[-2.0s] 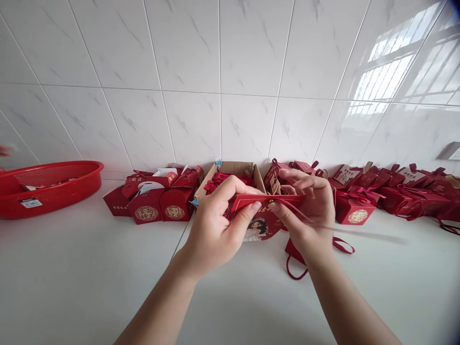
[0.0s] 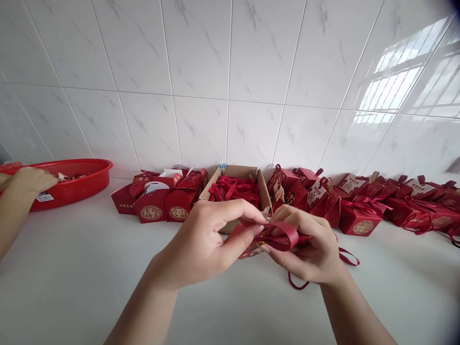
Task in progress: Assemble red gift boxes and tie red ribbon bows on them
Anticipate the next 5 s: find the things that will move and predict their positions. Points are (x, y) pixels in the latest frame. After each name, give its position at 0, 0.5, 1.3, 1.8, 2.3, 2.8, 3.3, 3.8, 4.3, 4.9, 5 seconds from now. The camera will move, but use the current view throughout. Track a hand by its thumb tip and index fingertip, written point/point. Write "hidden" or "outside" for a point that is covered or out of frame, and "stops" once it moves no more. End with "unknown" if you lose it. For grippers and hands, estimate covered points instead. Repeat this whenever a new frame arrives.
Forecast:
red gift box with cartoon bride and groom: (264, 243) (265, 244) (268, 234) (267, 234) (270, 236) (269, 234) (264, 227) (271, 233) (263, 243) (260, 247) (258, 248)
left hand: (257, 229)/(269, 229) (258, 231)/(270, 232) (268, 233)/(265, 219) (265, 228)/(254, 219) (267, 235)/(264, 207) (266, 228)/(258, 215) (260, 223)/(255, 214) (267, 222)/(252, 216) (265, 216)/(255, 197) (260, 228)/(269, 205) (259, 228)/(267, 204)
right hand: (266, 246)/(280, 249) (267, 246)/(280, 250) (273, 237)/(284, 223) (280, 238)/(281, 229) (280, 240)/(287, 235) (279, 237)/(285, 229) (274, 231)/(283, 225) (279, 222)/(309, 210) (276, 220)/(285, 196) (273, 229)/(268, 217) (271, 229)/(268, 215)

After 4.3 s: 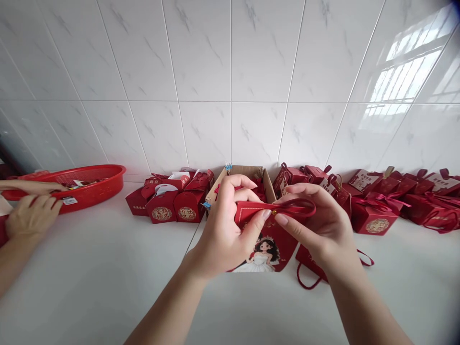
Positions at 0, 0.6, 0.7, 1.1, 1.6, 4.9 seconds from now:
red gift box with cartoon bride and groom: (266, 240) (264, 243) (263, 245) (255, 261) (265, 257) (432, 227)
red gift box with rope handle: (312, 259) (312, 259) (312, 259) (312, 259) (312, 259) (320, 272)
left hand: (268, 213)/(257, 195) (264, 225)/(272, 202) (263, 226)/(270, 202) (261, 225)/(261, 206) (266, 222)/(264, 202) (238, 234)/(236, 217)
right hand: (279, 217)/(287, 193) (277, 227)/(272, 214) (275, 226)/(271, 212) (278, 217)/(277, 211) (277, 213)/(281, 211) (325, 273)/(306, 234)

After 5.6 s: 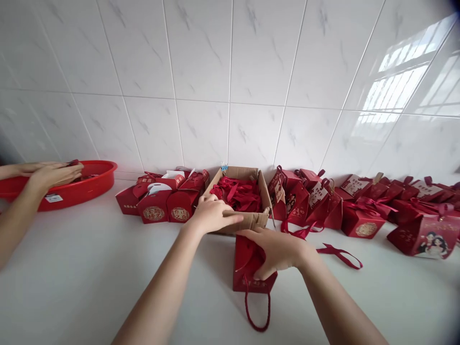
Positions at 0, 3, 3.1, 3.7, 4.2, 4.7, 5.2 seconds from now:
red gift box with rope handle: (255, 264) (256, 285) stops
left hand: (237, 215)/(232, 219) (255, 278)/(255, 255) (256, 278)/(248, 262) (254, 274)/(256, 268) (253, 273)/(256, 272) (256, 261)/(254, 275) (260, 256)/(262, 273)

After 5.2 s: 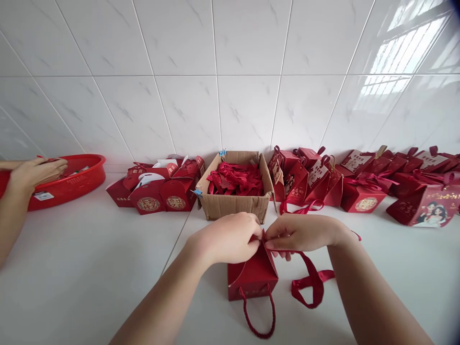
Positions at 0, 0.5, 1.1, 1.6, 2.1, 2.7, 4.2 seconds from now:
red gift box with rope handle: (252, 268) (250, 269) (248, 269) (245, 261) (257, 255) (268, 256) (262, 260)
red satin ribbon: (309, 268) (303, 267) (291, 290) (255, 230) (216, 219) (288, 238) (274, 252)
right hand: (268, 246)/(284, 257) (270, 249)/(282, 264) (268, 238)/(261, 234) (257, 267)/(254, 244) (277, 264)/(260, 227) (285, 202)/(296, 238) (239, 230)/(256, 237)

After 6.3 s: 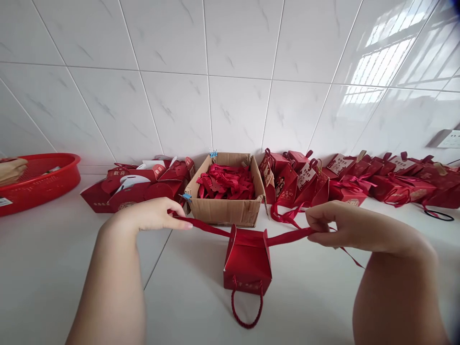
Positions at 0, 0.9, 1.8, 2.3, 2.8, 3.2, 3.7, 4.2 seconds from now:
red satin ribbon: (250, 239) (253, 241) (260, 242) (261, 240) (261, 240) (255, 241) stops
left hand: (188, 222)/(178, 217) (225, 196)/(235, 204) (231, 213)/(217, 229) (215, 181)/(227, 199) (220, 185)/(231, 184) (238, 189)/(238, 170) (225, 176)/(222, 162) (233, 169)/(238, 166)
right hand: (311, 239)/(328, 237) (295, 195)/(301, 198) (310, 190)/(310, 187) (342, 160)/(307, 182) (305, 184)/(299, 178) (308, 177)/(307, 188) (313, 169)/(312, 178) (314, 169)/(312, 178)

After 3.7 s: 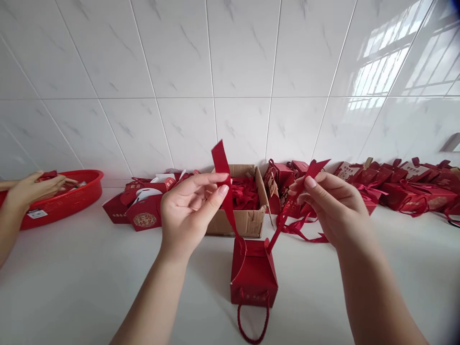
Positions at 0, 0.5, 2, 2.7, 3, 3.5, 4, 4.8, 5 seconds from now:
red gift box with rope handle: (254, 274) (254, 274) (254, 274) (265, 293) stops
red satin ribbon: (255, 250) (255, 249) (256, 255) (262, 268) stops
left hand: (228, 189)/(225, 178) (234, 183)/(238, 181) (240, 183)/(232, 183) (228, 180)/(225, 177) (229, 181)/(229, 179) (230, 182)/(227, 178) (224, 181)/(222, 179) (229, 181)/(227, 178) (228, 181)/(226, 178)
right hand: (307, 182)/(308, 189) (308, 182)/(307, 190) (319, 177)/(318, 186) (323, 179)/(325, 189) (322, 180)/(327, 188) (331, 179)/(334, 185) (334, 180)/(340, 188) (325, 181)/(330, 188) (323, 181)/(328, 188)

